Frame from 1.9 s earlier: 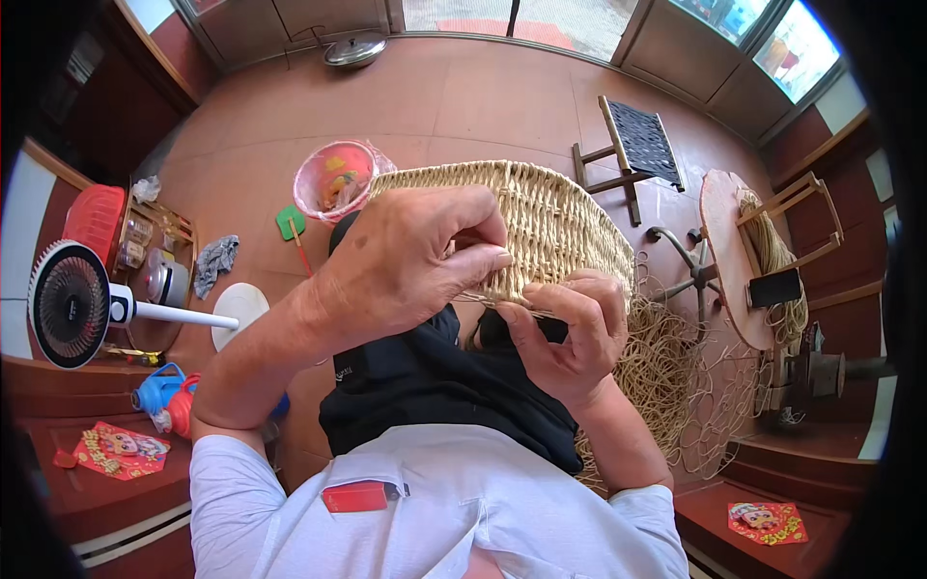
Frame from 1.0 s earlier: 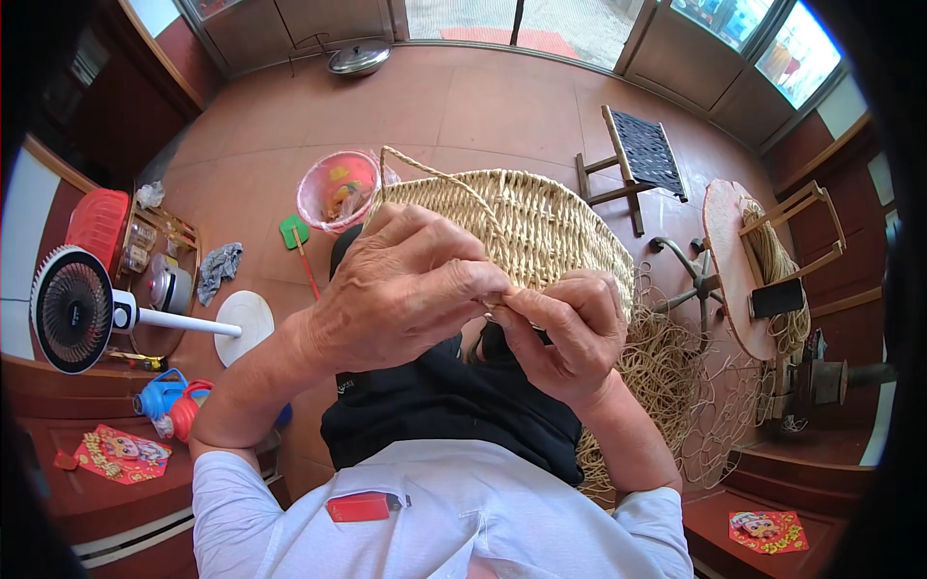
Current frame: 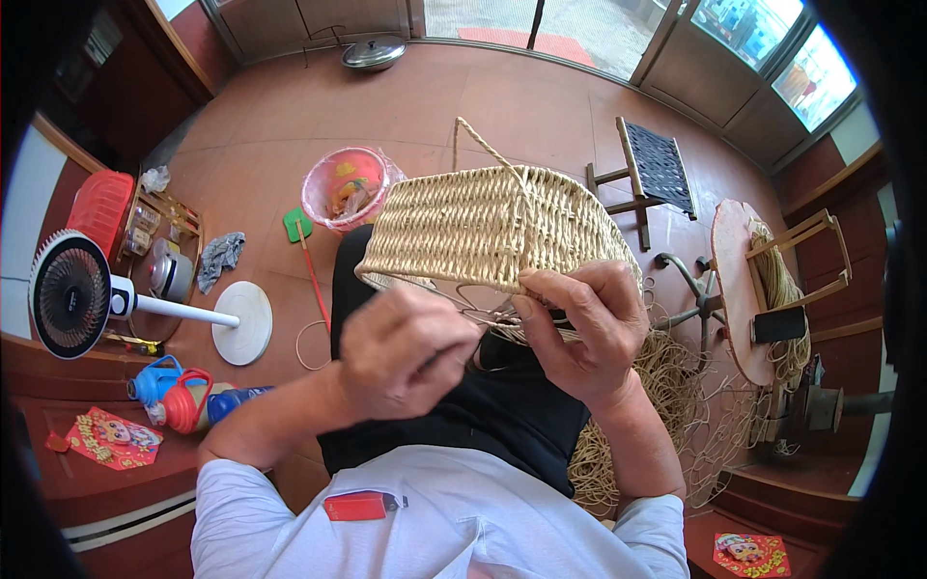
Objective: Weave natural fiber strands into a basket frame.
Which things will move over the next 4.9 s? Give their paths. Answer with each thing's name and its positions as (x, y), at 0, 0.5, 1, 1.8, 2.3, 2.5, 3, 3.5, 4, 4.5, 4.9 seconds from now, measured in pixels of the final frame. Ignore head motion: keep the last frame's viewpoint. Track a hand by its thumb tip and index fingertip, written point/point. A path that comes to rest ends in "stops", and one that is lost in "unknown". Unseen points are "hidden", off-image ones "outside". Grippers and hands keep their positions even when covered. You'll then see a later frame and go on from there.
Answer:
woven wire basket frame: (495, 253) (489, 241) (483, 234) (491, 232) (492, 233) (489, 235) (489, 238) (497, 241) (503, 240) (479, 236) (483, 238)
short fiber strand: (500, 156) (507, 131) (494, 127) (513, 117) (562, 85) (573, 208) (561, 205) (593, 133) (538, 216) (540, 205) (524, 223)
left hand: (460, 341)/(470, 326) (532, 254)/(546, 224) (545, 203)/(566, 193) (544, 224)/(565, 221) (542, 221)/(569, 214) (553, 223)/(578, 217) (554, 213)/(578, 202) (563, 199)/(577, 188) (525, 233)/(547, 248) (319, 266)/(338, 255) (499, 258)/(507, 206)
right hand: (525, 297)/(533, 278) (561, 233)/(567, 221) (570, 198)/(568, 191) (574, 216)/(581, 215) (575, 214)/(581, 213) (575, 210)/(581, 210) (577, 201)/(584, 205) (587, 183)/(586, 192) (589, 185)/(590, 193) (544, 178)/(549, 177) (539, 189)/(546, 185)

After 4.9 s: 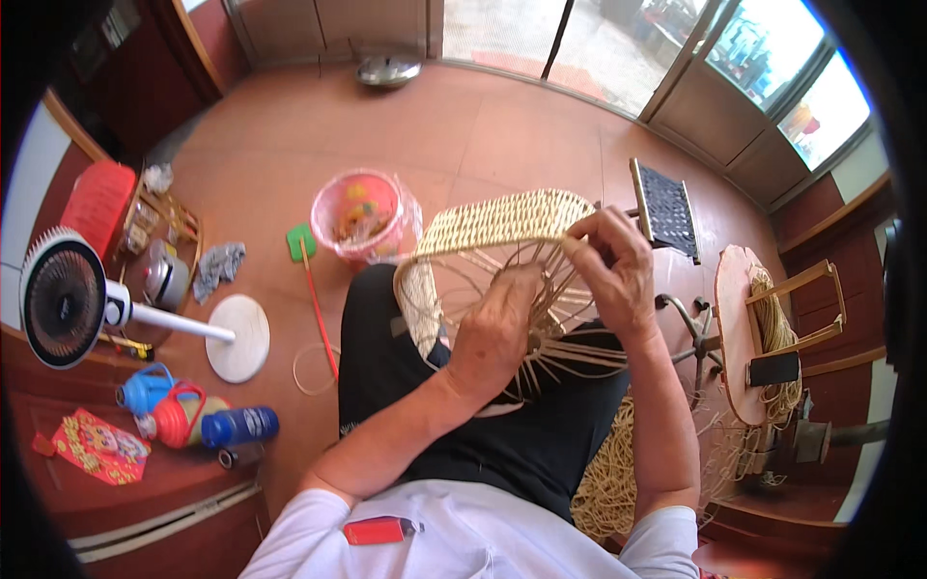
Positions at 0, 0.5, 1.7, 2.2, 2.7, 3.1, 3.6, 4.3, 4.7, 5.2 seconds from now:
woven wire basket frame: (510, 289) (526, 277) (513, 288) (505, 287) (520, 287) (523, 287) (524, 287) (516, 291) (507, 309) (512, 309)
short fiber strand: (550, 275) (543, 281) (549, 292) (521, 264) (527, 287) (528, 306) (525, 299) (500, 301) (511, 321) (510, 327)
left hand: (521, 307)/(536, 259) (510, 336)/(528, 295) (522, 324)/(521, 302) (495, 270)/(499, 255) (496, 285)/(514, 274) (501, 323)/(514, 308) (497, 328)/(508, 308) (473, 323)/(490, 306) (494, 343)/(500, 337) (480, 358)/(492, 348)
right hand: (570, 244)/(577, 240) (569, 243)/(575, 238) (595, 235)/(599, 239) (573, 233)/(580, 232) (571, 241)/(578, 239) (570, 240)/(574, 236) (566, 223)/(571, 220) (537, 205)/(543, 203) (532, 202)/(535, 202) (543, 208)/(553, 205)

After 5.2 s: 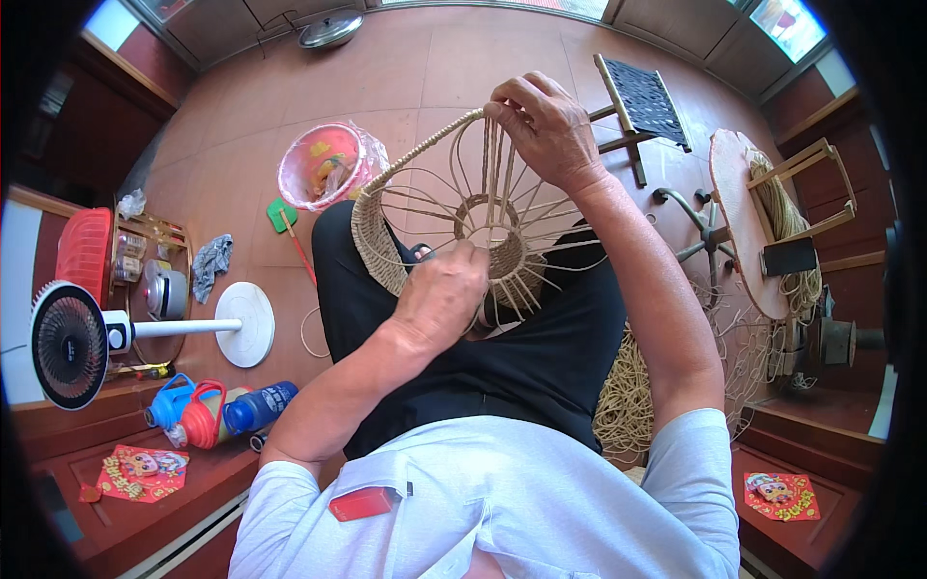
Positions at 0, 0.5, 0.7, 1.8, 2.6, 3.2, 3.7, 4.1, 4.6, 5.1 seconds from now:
short fiber strand: (490, 239) (485, 239) (491, 242) (473, 190) (497, 242) (461, 218) (492, 238) (479, 233) (465, 221) (487, 229)
left hand: (465, 278)/(475, 264) (469, 281)/(471, 268) (469, 282)/(472, 268) (471, 140)/(456, 164) (505, 250)/(518, 256) (400, 155)/(437, 181) (503, 275)/(489, 242) (470, 249)/(482, 273) (420, 192)/(453, 212) (504, 269)/(489, 233)
right hand: (490, 106)/(501, 102) (515, 203)/(516, 194) (504, 227)/(502, 217) (499, 227)/(487, 214) (507, 224)/(490, 216) (487, 216)/(492, 208) (498, 223)/(488, 214) (500, 229)/(489, 219) (489, 216)/(491, 212) (497, 226)/(489, 216)

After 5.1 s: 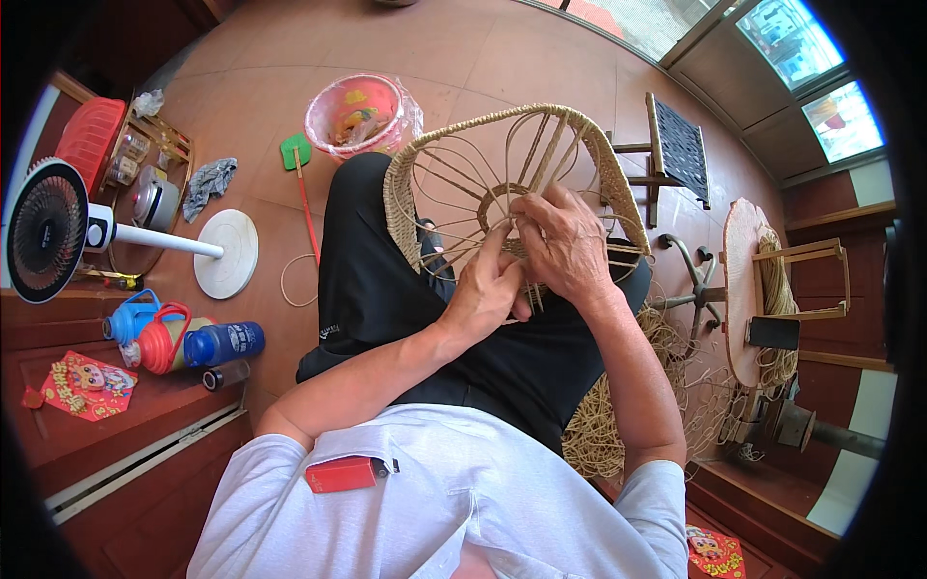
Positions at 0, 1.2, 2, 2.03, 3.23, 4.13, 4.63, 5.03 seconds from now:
woven wire basket frame: (511, 207) (509, 208) (509, 212) (513, 211) (468, 190) (511, 208) stops
short fiber strand: (513, 221) (502, 201) (508, 225) (511, 226) hidden hidden hidden hidden
long fiber strand: hidden hidden hidden hidden hidden (563, 348) (458, 282) (550, 247)
left hand: (519, 264)/(510, 226) (493, 184)/(492, 164) (507, 246)/(491, 257) (500, 250)/(485, 258) (412, 162)/(410, 158) (521, 351)/(519, 361) (180, 191)/(184, 202) (286, 184)/(303, 158)
right hand: (525, 221)/(520, 209) (509, 211)/(519, 212) (536, 224)/(535, 212) (546, 230)/(546, 218) (545, 381)/(551, 372) (649, 344)/(640, 334) (679, 338)/(672, 326) (668, 324)/(649, 315)

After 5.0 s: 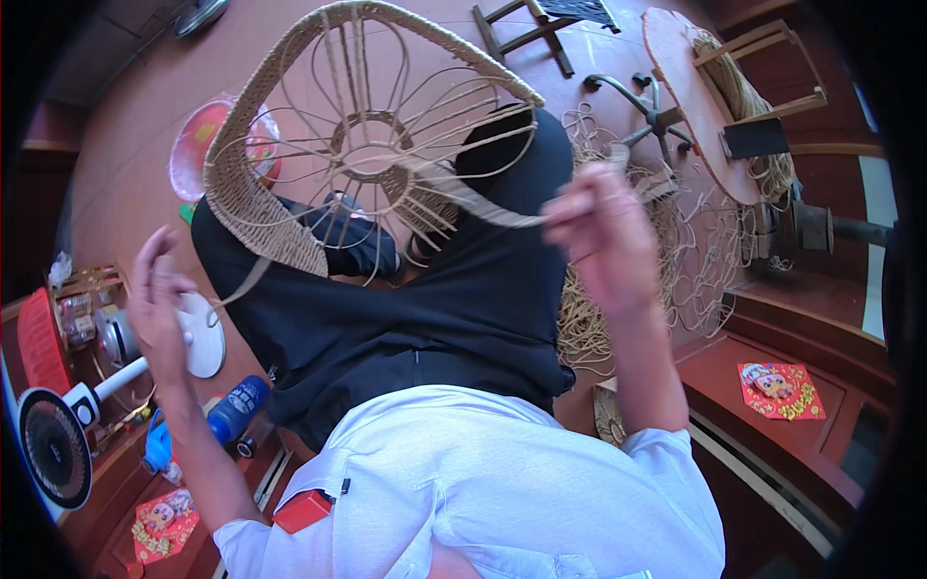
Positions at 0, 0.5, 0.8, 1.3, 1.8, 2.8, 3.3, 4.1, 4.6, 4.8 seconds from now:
woven wire basket frame: (369, 145) (369, 145) (369, 145) (369, 145) (369, 145) (369, 145) (369, 145) (364, 144) (387, 134) (378, 134)
long fiber strand: (413, 166) (376, 236) (424, 235) (414, 278) (473, 291) (340, 297) (297, 303) (244, 318) (263, 292) (253, 294)
left hand: (165, 276)/(165, 241) (179, 287)/(195, 298) (137, 314)/(150, 319) (109, 334)/(113, 334) (443, 315)/(452, 293) (240, 312)/(248, 318) (180, 318)/(184, 317) (333, 193)/(315, 178) (376, 164)/(368, 156) (372, 158)/(360, 147)
right hand: (612, 178)/(581, 177) (577, 179)/(558, 181) (647, 197)/(638, 192) (629, 207)/(614, 203) (543, 226)/(513, 236) (465, 274)/(444, 247) (431, 307)/(426, 296) (408, 175)/(372, 156) (403, 151)/(372, 140) (395, 140)/(366, 135)

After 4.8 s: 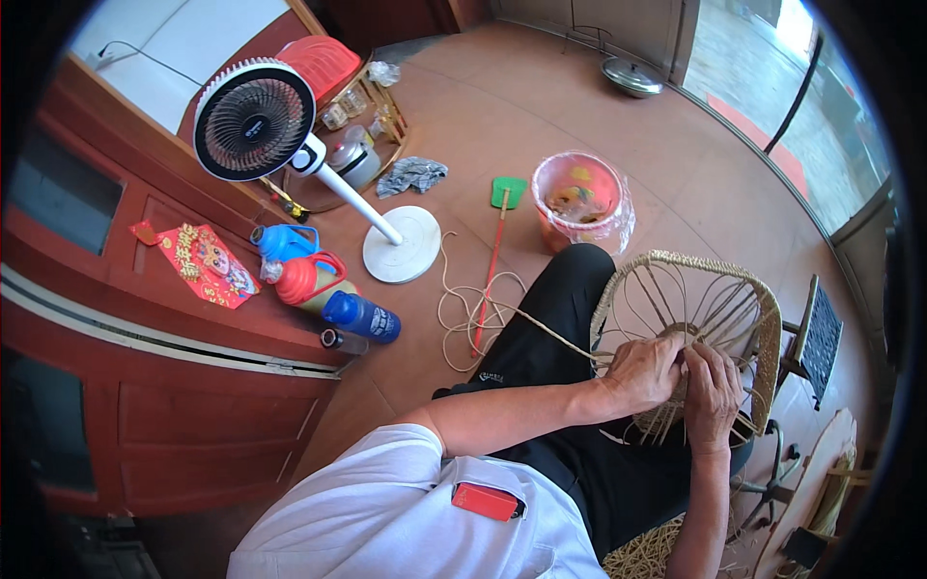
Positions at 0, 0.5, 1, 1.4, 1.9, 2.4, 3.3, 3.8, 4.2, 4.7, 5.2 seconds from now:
woven wire basket frame: (681, 345) (681, 346) (675, 344) (708, 296) (659, 338) (662, 338) (668, 336) (667, 336) (667, 336) (667, 338) (660, 334)
long fiber strand: (529, 318) (536, 295) (554, 324) (597, 285) (580, 291) (577, 287) (581, 289) stops
left hand: (676, 361)/(677, 347) (665, 367)/(668, 358) (665, 365)/(669, 355) (692, 309)/(718, 288) (661, 342)/(667, 337) (669, 334)/(673, 333) (677, 333)/(685, 326) (678, 342)/(687, 336) (679, 346)/(686, 339) (680, 344)/(685, 340) (674, 340)/(686, 341)
right hand: (695, 369)/(692, 350) (690, 367)/(690, 359) (684, 369)/(687, 356) (738, 323)/(743, 319) (673, 368)/(679, 364) (681, 357)/(688, 357) (681, 369)/(687, 370) (679, 372)/(685, 372) (680, 373)/(684, 369) (701, 339)/(706, 338) (697, 329)/(698, 327)

